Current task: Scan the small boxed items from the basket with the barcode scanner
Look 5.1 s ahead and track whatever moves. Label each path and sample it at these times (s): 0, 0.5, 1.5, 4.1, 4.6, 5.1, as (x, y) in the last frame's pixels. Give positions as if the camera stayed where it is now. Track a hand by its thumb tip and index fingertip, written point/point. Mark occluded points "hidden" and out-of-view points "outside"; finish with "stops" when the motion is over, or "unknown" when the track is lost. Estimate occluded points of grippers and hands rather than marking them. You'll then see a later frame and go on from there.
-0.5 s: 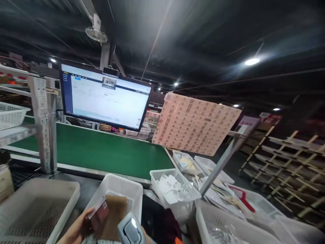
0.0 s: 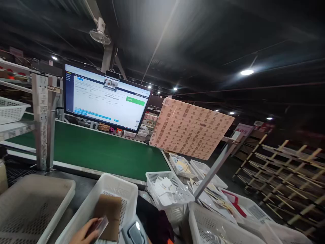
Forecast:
gray barcode scanner: hidden (113, 232) outside hidden hidden hidden
small reddish-brown product box: (94, 210) (94, 211) (101, 210) (101, 218) (98, 213) (92, 213)

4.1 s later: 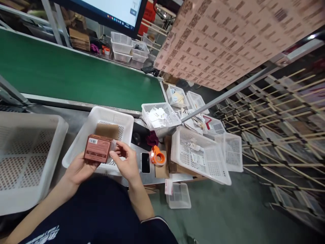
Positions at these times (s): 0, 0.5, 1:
small reddish-brown product box: (99, 149) (94, 146) (86, 148)
right hand: (110, 152)/(112, 142) (117, 157)/(118, 147) (114, 168)/(106, 163)

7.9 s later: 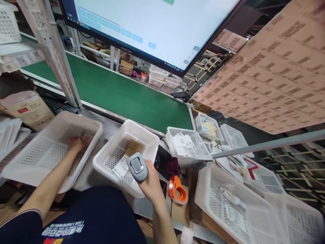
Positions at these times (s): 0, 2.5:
small pinkish boxed item: (85, 141) (130, 155)
left hand: (89, 141)/(83, 141) (128, 156)/(126, 153)
right hand: (137, 175)/(136, 165) (140, 184)/(141, 178)

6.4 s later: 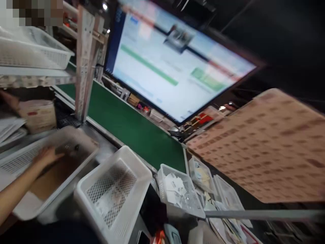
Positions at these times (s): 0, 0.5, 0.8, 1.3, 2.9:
gray barcode scanner: hidden (135, 209) (136, 205) (151, 228) (125, 184)
flat brown cardboard piece: hidden (53, 167) (101, 158) (112, 186) (112, 186)
white barcode label: hidden hidden hidden (43, 188) (117, 184)
small dark red and clear package: hidden hidden hidden (74, 151) (91, 145)

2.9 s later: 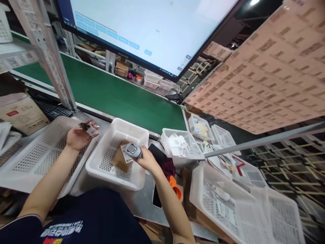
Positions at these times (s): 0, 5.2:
gray barcode scanner: (134, 151) (127, 157)
small dark red and clear package: (90, 127) (83, 137)
left hand: (86, 126)/(90, 121) (85, 138)/(85, 140)
right hand: (134, 158)/(133, 151) (128, 167)/(130, 160)

